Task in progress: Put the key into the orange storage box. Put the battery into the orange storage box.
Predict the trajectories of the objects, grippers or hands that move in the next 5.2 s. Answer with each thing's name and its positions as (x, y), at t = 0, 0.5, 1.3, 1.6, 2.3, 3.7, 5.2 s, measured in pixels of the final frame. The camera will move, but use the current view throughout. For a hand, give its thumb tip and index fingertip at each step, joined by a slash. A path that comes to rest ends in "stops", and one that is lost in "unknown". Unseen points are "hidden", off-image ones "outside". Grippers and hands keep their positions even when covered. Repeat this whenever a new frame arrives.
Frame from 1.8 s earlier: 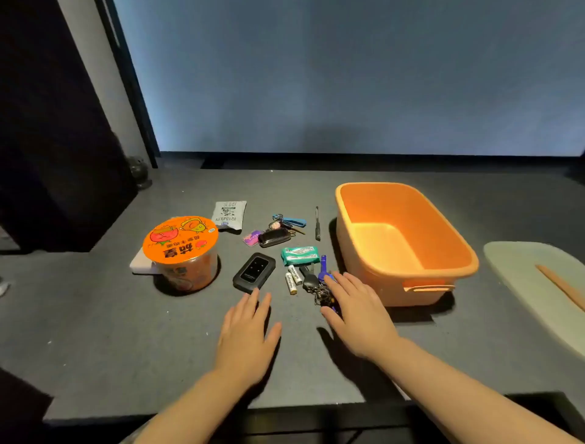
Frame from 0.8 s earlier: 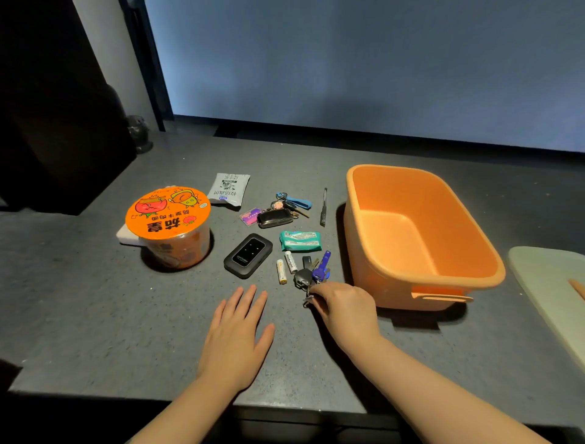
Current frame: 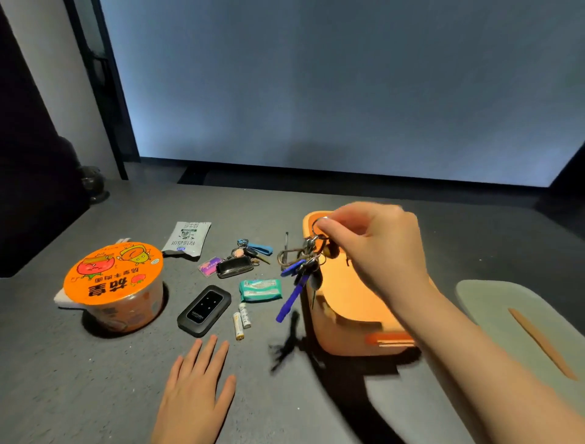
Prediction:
bunch of keys with blue key: (304, 265) (357, 279) (340, 310) stops
white and yellow battery: (239, 325) (239, 325) (239, 325) (239, 325) (239, 327) hidden (383, 317)
white battery: (245, 315) (245, 315) (245, 315) (245, 315) (245, 315) (245, 315) (288, 265)
orange storage box: (366, 284) (366, 284) (366, 284) (366, 284) (366, 284) (366, 284) (380, 276)
left hand: (234, 366)/(224, 328) (235, 369)/(227, 328) (236, 368)/(225, 331) (231, 370)/(220, 332) (222, 375)/(212, 336) (250, 360)/(242, 330) (308, 269)/(302, 246)
right hand: (322, 217)/(323, 226) (362, 245)/(366, 250) (333, 270)/(336, 263) (244, 298)/(239, 280) (241, 329)/(254, 327) (357, 287)/(363, 282) (352, 324)/(349, 324)

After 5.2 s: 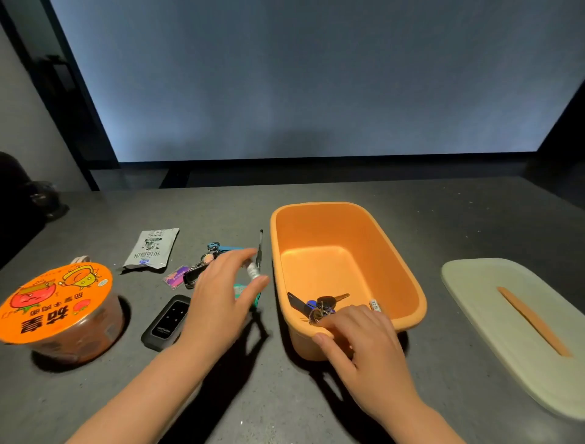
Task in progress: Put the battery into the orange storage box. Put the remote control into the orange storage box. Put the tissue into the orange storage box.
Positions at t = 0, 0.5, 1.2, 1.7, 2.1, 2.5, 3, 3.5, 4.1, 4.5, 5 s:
white battery: (252, 270) (273, 286) (294, 301) stops
black remote control: (168, 322) (168, 322) (168, 322) (178, 318) (191, 339) (184, 327) (315, 254) (326, 300) (318, 291) stops
teal tissue pack: (243, 293) (243, 293) (243, 293) (243, 293) (243, 293) (243, 293) (243, 293) (243, 293) (243, 293) (237, 295) (206, 280)
orange storage box: (343, 276) (348, 275) (351, 278) (323, 281) (310, 284) (315, 284) (325, 284) (326, 284) (314, 280) (309, 279) (310, 278)
left hand: (267, 276)/(260, 249) (330, 295)/(325, 276) (295, 246)/(298, 232) (185, 336)/(168, 306) (205, 355)/(182, 315) (192, 341)/(178, 310) (316, 269)/(320, 237) (317, 315)/(331, 281) (234, 289)/(239, 270) (238, 303)/(233, 268) (215, 289)/(204, 263)
right hand: (317, 333)/(316, 332) (333, 331)/(333, 333) (322, 340)/(326, 344) (280, 339)/(291, 346) (275, 340)/(286, 346) (274, 341)/(288, 347) (310, 352)/(330, 342) (311, 347)/(337, 349) (272, 360)/(300, 354) (269, 354)/(294, 354) (268, 355)/(291, 354)

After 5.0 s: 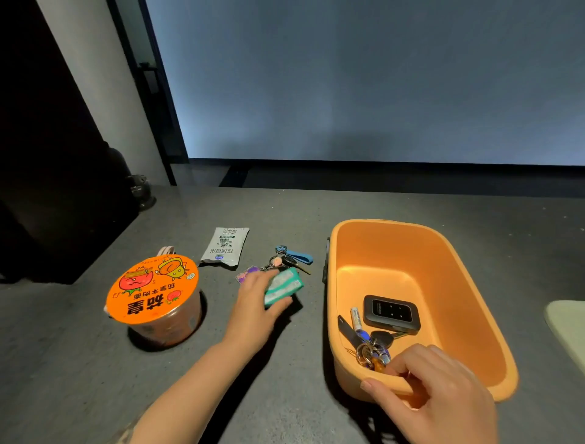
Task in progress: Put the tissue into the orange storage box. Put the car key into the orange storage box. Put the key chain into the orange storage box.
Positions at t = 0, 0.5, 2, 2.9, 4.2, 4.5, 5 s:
teal tissue pack: (282, 286) (388, 296) (368, 320) stops
black car key fob: (273, 277) (273, 277) (285, 291) (400, 287) (419, 343) stops
key chain with blue strap and pink charm: (278, 260) (278, 260) (278, 260) (278, 260) (284, 257) (286, 263) (285, 315)
left hand: (290, 296)/(280, 267) (395, 306)/(397, 275) (285, 301)/(278, 280) (395, 292)/(394, 265) (278, 274)/(279, 250) (292, 275)/(297, 260) (295, 329)/(300, 315)
right hand: (361, 386)/(384, 387) (366, 381)/(396, 384) (361, 380)/(396, 387) (387, 379)/(417, 387) (381, 387)/(409, 396) (378, 383)/(408, 395) (382, 377)/(409, 384)

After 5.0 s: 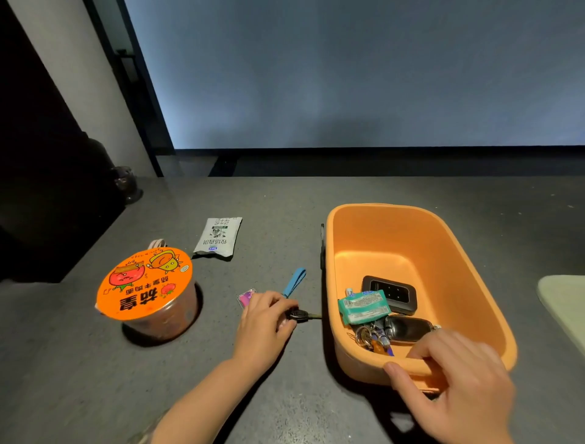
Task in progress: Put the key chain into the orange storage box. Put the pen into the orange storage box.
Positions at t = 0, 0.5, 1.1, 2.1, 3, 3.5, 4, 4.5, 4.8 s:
key chain with blue strap and pink charm: (283, 304) (289, 290) (401, 244) (393, 318) stops
slim gray pen: (323, 247) (323, 247) (323, 247) (323, 247) (308, 288) (280, 294) (251, 296) (279, 262) (399, 241)
orange storage box: (413, 290) (416, 295) (420, 297) (422, 287) (421, 286) (422, 289) (424, 291) stops
left hand: (293, 318)/(298, 303) (285, 284)/(288, 283) (407, 213)/(413, 213) (310, 258)/(321, 248) (312, 296)/(306, 279) (269, 296)/(272, 293) (272, 315)/(249, 296) (277, 277)/(278, 281) (404, 245)/(400, 249)
right hand: (385, 360)/(412, 365) (386, 363)/(415, 369) (385, 361)/(417, 367) (393, 350)/(420, 359) (390, 352)/(419, 361) (399, 351)/(424, 357) stops

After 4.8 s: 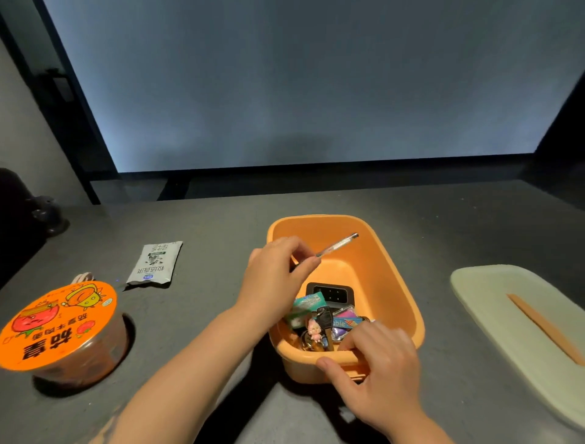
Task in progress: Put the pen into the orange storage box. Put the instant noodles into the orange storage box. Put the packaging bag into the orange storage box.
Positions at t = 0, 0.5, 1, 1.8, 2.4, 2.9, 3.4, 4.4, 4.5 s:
slim gray pen: (327, 251) (330, 307) stops
instant noodle cup with orange lid: (63, 334) (63, 334) (63, 334) (118, 336) (155, 337) (306, 235) (343, 259) (299, 243) (299, 243)
left hand: (319, 256)/(316, 259) (306, 261)/(308, 256) unknown

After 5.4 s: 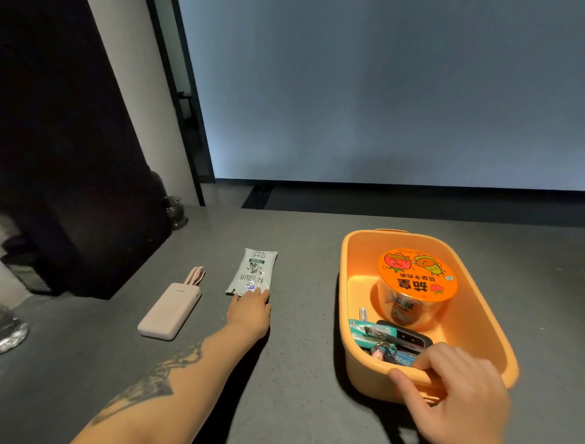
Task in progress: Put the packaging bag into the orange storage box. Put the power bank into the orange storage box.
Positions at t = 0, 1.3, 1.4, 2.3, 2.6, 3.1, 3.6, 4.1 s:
silver-white packaging bag: (253, 272) (367, 260) (410, 295) (389, 327) stops
pale pink power bank: (170, 310) (170, 310) (170, 310) (172, 307) (179, 309) (284, 259) (392, 247) (386, 259)
orange storage box: (420, 314) (415, 307) (416, 308) (404, 304) (407, 305) (411, 306) stops
left hand: (265, 301)/(264, 300) (367, 258)/(370, 254) (402, 282)/(406, 279) (188, 320)/(151, 297) (200, 319)/(162, 316) (298, 273)/(290, 282) (405, 251)/(380, 255) (389, 280)/(370, 242)
right hand: (390, 368)/(418, 376) (385, 353)/(414, 363) (384, 353)/(416, 364) (384, 363)/(405, 358) (384, 358)/(408, 360) (382, 356)/(412, 363) (383, 354)/(414, 363) (380, 359)/(411, 364)

